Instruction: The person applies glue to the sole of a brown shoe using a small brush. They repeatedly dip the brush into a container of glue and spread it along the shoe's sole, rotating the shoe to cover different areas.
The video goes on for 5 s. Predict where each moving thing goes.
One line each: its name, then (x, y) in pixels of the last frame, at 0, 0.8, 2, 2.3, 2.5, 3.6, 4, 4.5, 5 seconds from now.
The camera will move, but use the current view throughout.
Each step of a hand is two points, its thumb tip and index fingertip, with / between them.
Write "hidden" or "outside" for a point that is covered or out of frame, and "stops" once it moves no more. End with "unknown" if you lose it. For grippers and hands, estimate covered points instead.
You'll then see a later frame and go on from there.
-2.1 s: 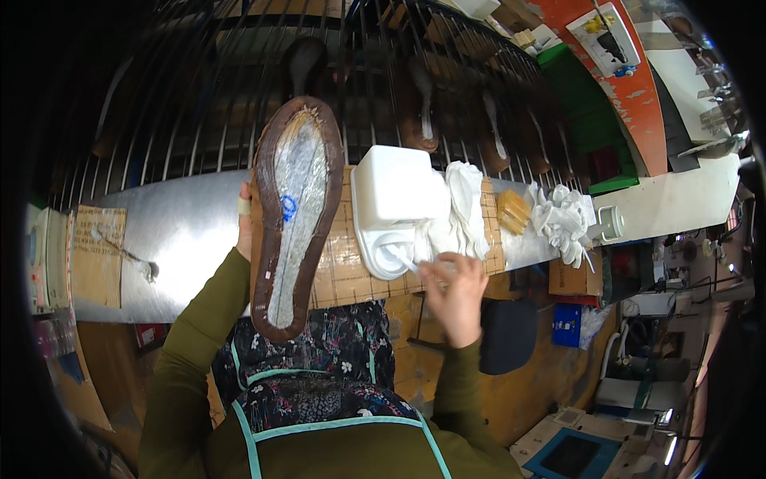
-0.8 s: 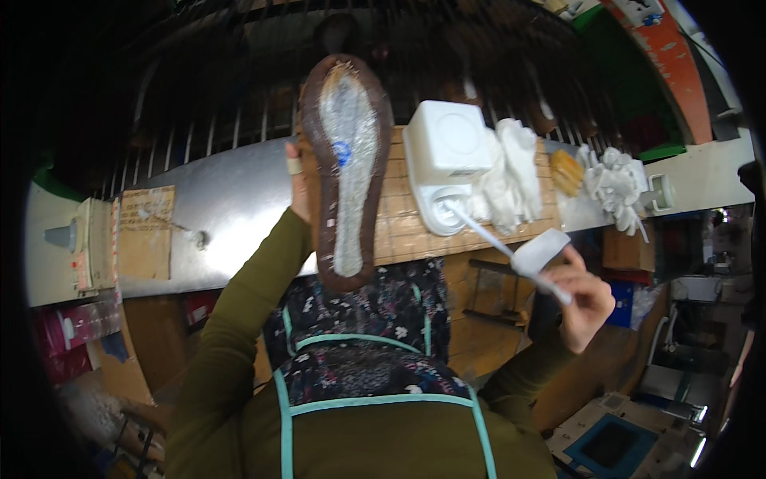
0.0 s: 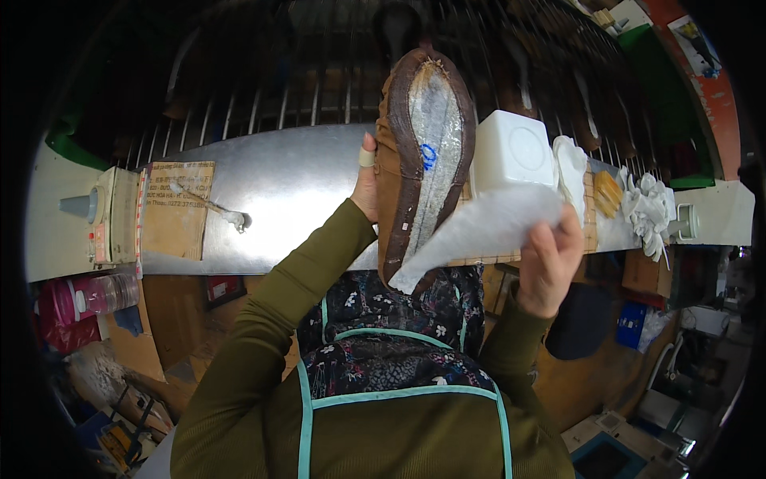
brown shoe with blue mark on sole: (424, 168) (279, 52) (257, 54) stops
brown shoe on teal last: (397, 31) (397, 31) (397, 31) (397, 31) (397, 31) (394, 94) (414, 220) (360, 164) (379, 189)
small white glue brush: (539, 247) (539, 247) (539, 247) (539, 247) (539, 247) (539, 247) (536, 242) (523, 230) (524, 235)
white sole-shaped filler piece: (488, 228) (548, 287) (577, 183) stops
left hand: (359, 129)/(429, 132) (258, 49)/(286, 43) (322, 109)/(302, 94) (354, 115)/(328, 91) (358, 116)/(336, 92) (337, 98)/(348, 99) (361, 245)/(396, 204) (357, 233)/(318, 122) (314, 117)/(349, 76)
right hand: (538, 225)/(540, 213) (560, 269)/(561, 269) (581, 163)/(592, 150) (585, 176)/(589, 166) (573, 179)/(574, 166) (417, 85)/(453, 49) (513, 239)/(529, 207) (533, 242)/(536, 236) (536, 242)/(533, 250)

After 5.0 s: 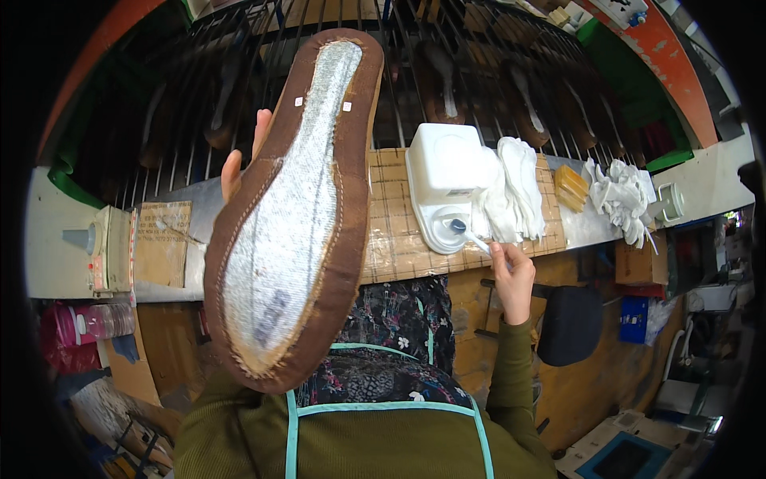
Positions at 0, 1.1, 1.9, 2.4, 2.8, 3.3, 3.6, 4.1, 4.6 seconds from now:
brown shoe on teal last: (299, 210) (374, 224) (374, 230) (366, 214) (366, 213) (372, 215) (373, 215) (372, 215) (382, 215)
small white glue brush: (479, 242) (427, 197) (442, 185) (429, 233) (426, 263) (437, 246) (436, 250) (425, 281) (442, 271)
left hand: (246, 158)/(277, 120) (373, 235)/(364, 240) (370, 235)/(363, 237) (371, 221)/(359, 213) (370, 216)/(359, 211) (376, 218)/(365, 219) (376, 218)/(365, 216) (376, 213)/(367, 203) (384, 211)/(370, 182)
right hand: (493, 246)/(492, 256) (436, 220)/(439, 203) (456, 195)/(459, 178) (443, 239)/(443, 222) (445, 262)/(447, 246) (455, 256)/(460, 237) (454, 260)/(457, 241) (441, 283)/(445, 269) (457, 269)/(460, 253)

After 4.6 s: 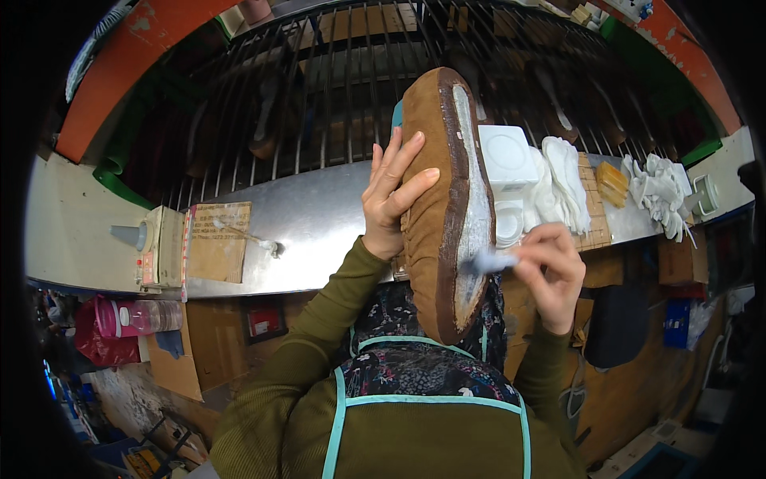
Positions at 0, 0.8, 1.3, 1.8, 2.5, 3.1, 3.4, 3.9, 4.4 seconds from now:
brown shoe on teal last: (448, 204) (431, 193) (432, 187) (450, 179) (461, 185) (460, 246) (454, 260) (407, 213) (391, 211)
small white glue brush: (500, 260) (492, 250) (497, 240) (520, 242) (520, 190) (501, 240) (498, 242) (526, 231) (531, 244)
left hand: (448, 203)/(436, 174) (434, 193)/(431, 161) (430, 183)/(428, 147) (438, 167)/(436, 122) (449, 238)/(452, 141) (442, 332)/(480, 290) (441, 313)/(469, 263) (323, 204)/(387, 169) (332, 177)/(405, 168)
right hand: (515, 256)/(517, 240) (503, 265)/(506, 252) (508, 251)/(510, 237) (525, 255)/(529, 239) (519, 201)/(522, 175) (499, 211)/(494, 192) (505, 233)/(505, 215) (537, 237)/(540, 235) (539, 247)/(535, 253)

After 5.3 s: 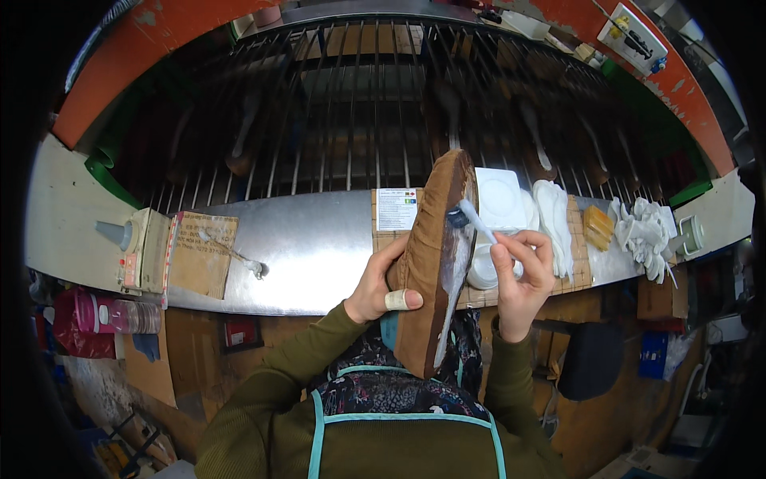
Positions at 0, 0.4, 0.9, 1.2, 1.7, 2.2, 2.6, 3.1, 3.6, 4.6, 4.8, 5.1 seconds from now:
brown shoe on teal last: (436, 263) (437, 265) (433, 267) (432, 271) (427, 271) (390, 268) (385, 256) (401, 252) (400, 247) (410, 257) (422, 263) (434, 264)
small white glue brush: (480, 226) (492, 200) (476, 258) (471, 290) (500, 239) (514, 277) (518, 291) (518, 291) (518, 291) (512, 280) (512, 291) (507, 288)
left hand: (419, 301)/(427, 231) (415, 301)/(428, 231) (414, 274)/(432, 227) (404, 261)/(433, 230) (381, 247)/(431, 235) (370, 245)/(416, 240) (366, 243)/(406, 238) (350, 257)/(402, 224) (351, 224)/(405, 215) (337, 214)/(409, 203) (375, 234)/(425, 227) (401, 232)/(442, 228)
right hand: (493, 246)/(499, 233) (504, 216)/(510, 202) (492, 267)/(498, 249) (491, 278)/(495, 262) (511, 258)/(513, 247) (528, 286)/(527, 285) (487, 283)/(501, 253) (488, 293)/(492, 237) (440, 389)/(443, 321) (521, 284)/(521, 284) (518, 289)/(511, 292) (509, 302)/(517, 288)

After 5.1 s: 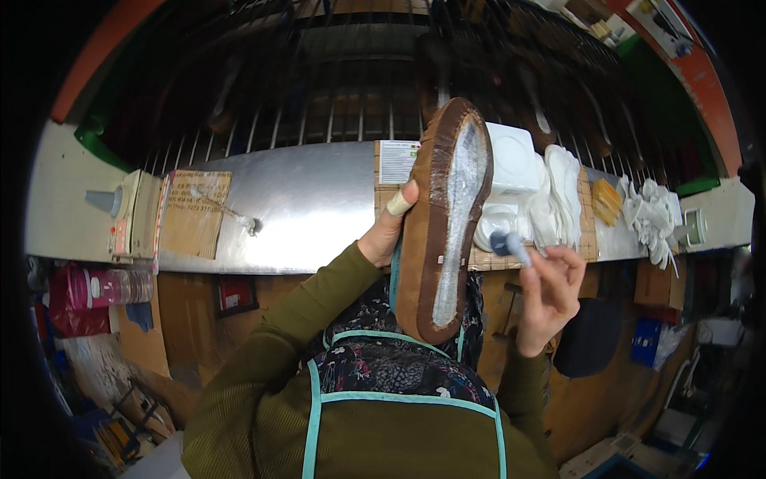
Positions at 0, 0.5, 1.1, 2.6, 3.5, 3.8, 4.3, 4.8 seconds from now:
brown shoe on teal last: (443, 220) (422, 221) (418, 216) (372, 266) (402, 310) (386, 227) (394, 190) (378, 190)
small white glue brush: (518, 251) (465, 221) (467, 232) (424, 261) (409, 281) (447, 225) (428, 159) (424, 221)
left hand: (409, 182)/(451, 183) (403, 178)/(432, 168) (403, 164)/(430, 158) (400, 262)/(429, 220) (411, 257)/(469, 257) (355, 162)/(427, 152) (330, 167)/(404, 152) (321, 171)/(380, 148)
right hand: (521, 266)/(531, 252) (477, 241)/(483, 225) (478, 246)/(480, 229) (427, 261)/(414, 241) (426, 267)/(406, 255) (472, 238)/(467, 215) (453, 183)/(453, 162) (447, 238)/(441, 216)

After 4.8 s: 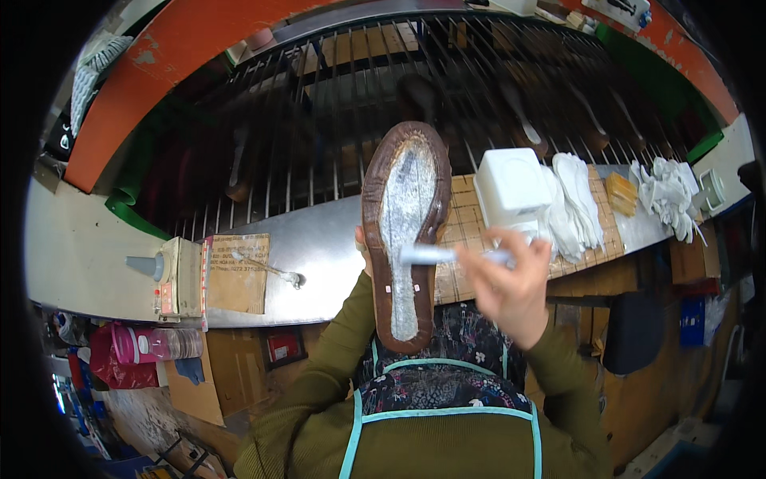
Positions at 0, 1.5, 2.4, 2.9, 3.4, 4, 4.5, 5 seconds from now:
small white glue brush: (449, 255) (554, 248) (552, 259) stops
white sole-shaped filler piece: (577, 195) (577, 195) (577, 195) (577, 195) (577, 195) (577, 195) (577, 195) (603, 202)
left hand: (351, 225)/(400, 195) (415, 239)/(431, 257) (395, 238)/(419, 242) (403, 230)/(430, 230) (412, 231)/(436, 235) (404, 243)/(433, 241) (407, 239)/(426, 245) (409, 239)/(426, 229)
right hand: (472, 266)/(462, 248) (565, 260)/(569, 252) (604, 271)/(603, 261) unknown

